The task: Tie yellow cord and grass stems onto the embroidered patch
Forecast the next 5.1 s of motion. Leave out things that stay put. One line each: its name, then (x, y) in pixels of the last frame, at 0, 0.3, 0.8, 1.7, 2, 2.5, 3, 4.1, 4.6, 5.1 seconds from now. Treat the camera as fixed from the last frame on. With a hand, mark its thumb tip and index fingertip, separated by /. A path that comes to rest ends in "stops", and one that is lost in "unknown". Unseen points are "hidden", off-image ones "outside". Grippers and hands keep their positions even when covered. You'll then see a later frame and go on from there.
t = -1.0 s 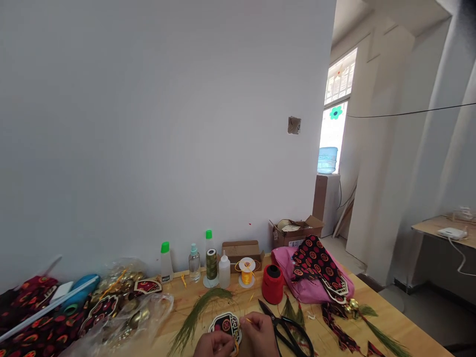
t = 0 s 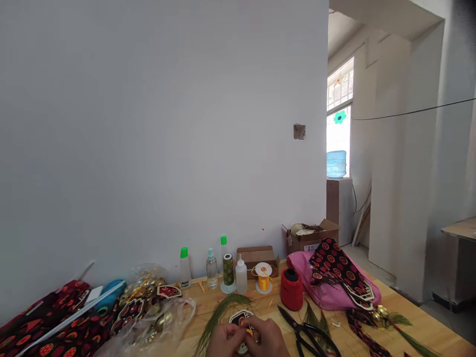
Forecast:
length of yellow cord: (249, 331) (248, 338) (245, 330) (248, 330) (244, 324) (254, 317) (254, 320) (257, 329) (258, 325) (257, 323)
left hand: (248, 327)/(246, 345) (246, 332)/(249, 343) (243, 331)/(243, 327) (246, 335)/(245, 325) (250, 329)/(250, 328) (253, 318)/(254, 330) (255, 321)/(259, 327) (256, 321)/(259, 325) (255, 320)/(260, 322) (254, 317)/(258, 319)
right hand: (250, 336)/(241, 328) (247, 336)/(242, 334) (246, 333)/(242, 334) (255, 322)/(254, 325) (249, 324)/(248, 322) (262, 319)/(256, 310) (259, 323)/(253, 315) (259, 317)/(252, 318) (261, 315)/(255, 318) (260, 314)/(256, 317)

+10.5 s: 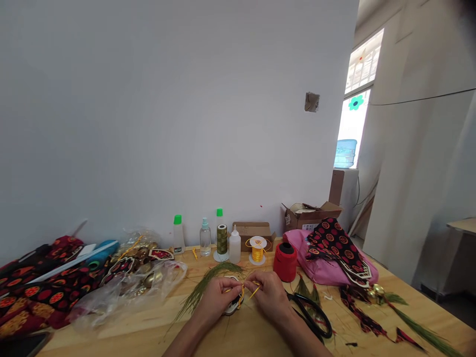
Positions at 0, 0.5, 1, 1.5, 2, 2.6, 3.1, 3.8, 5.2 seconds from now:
length of yellow cord: (243, 290) (241, 290) (241, 290) (240, 291) (239, 295) (234, 299) (233, 291) (232, 294) (235, 292)
left hand: (244, 286)/(247, 289) (241, 286)/(244, 286) (241, 287)/(246, 290) (240, 286)/(243, 291) (237, 293)/(241, 297) (237, 289)/(239, 293) (234, 286)/(238, 287) (233, 290)/(238, 292) (233, 292)/(236, 298)
right hand: (247, 282)/(245, 286) (246, 283)/(243, 288) (245, 283)/(243, 289) (246, 283)/(242, 288) (245, 289)/(241, 292) (241, 289)/(232, 279) (239, 286)/(235, 288) (239, 289)/(237, 292) (232, 295)/(227, 288)

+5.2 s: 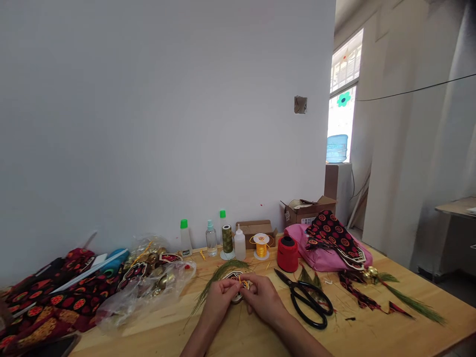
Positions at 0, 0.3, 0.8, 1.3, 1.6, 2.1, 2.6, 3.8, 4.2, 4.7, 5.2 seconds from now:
length of yellow cord: (244, 284) (246, 285) (244, 284) (241, 283) (241, 280) (245, 287) (247, 284) (250, 289) (250, 291) (246, 291) (243, 293)
left hand: (243, 284)/(245, 289) (243, 282)/(247, 287) (244, 279)/(245, 293) (241, 280)/(243, 281) (243, 282)/(241, 274) (246, 284)/(247, 287) (247, 285)/(249, 285) (250, 291)/(254, 297) (248, 297)/(255, 300) (244, 289)/(247, 292) (245, 290)/(249, 297)
right hand: (241, 287)/(236, 281) (244, 285)/(240, 283) (246, 284)/(242, 284) (246, 286)/(241, 287) (248, 282)/(240, 286) (247, 280)/(247, 284) (255, 275)/(254, 278) (256, 274)/(255, 265) (251, 273)/(247, 263) (256, 269)/(252, 268) (245, 292)/(242, 296)

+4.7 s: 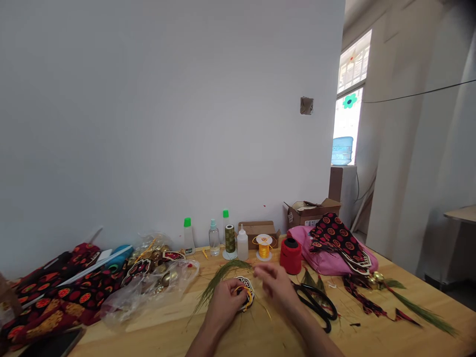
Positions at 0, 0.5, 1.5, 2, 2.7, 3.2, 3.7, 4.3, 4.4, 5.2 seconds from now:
right hand: (259, 270)/(255, 268) (248, 292)/(245, 296) (250, 282)/(248, 288) (251, 280)/(251, 287) (252, 279)/(252, 284) (254, 276)/(254, 283) (254, 278)/(250, 282) stops

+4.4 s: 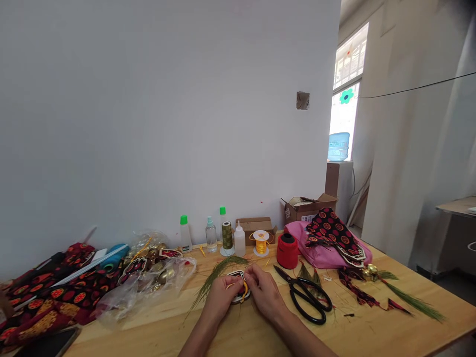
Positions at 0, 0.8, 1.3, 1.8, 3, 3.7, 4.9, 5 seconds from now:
right hand: (248, 275)/(245, 280) (248, 274)/(245, 278) (247, 277)/(241, 282) (247, 275)/(244, 278) (245, 273)/(245, 285) (251, 271)/(253, 282) (245, 287)/(238, 291) (246, 287)/(239, 289)

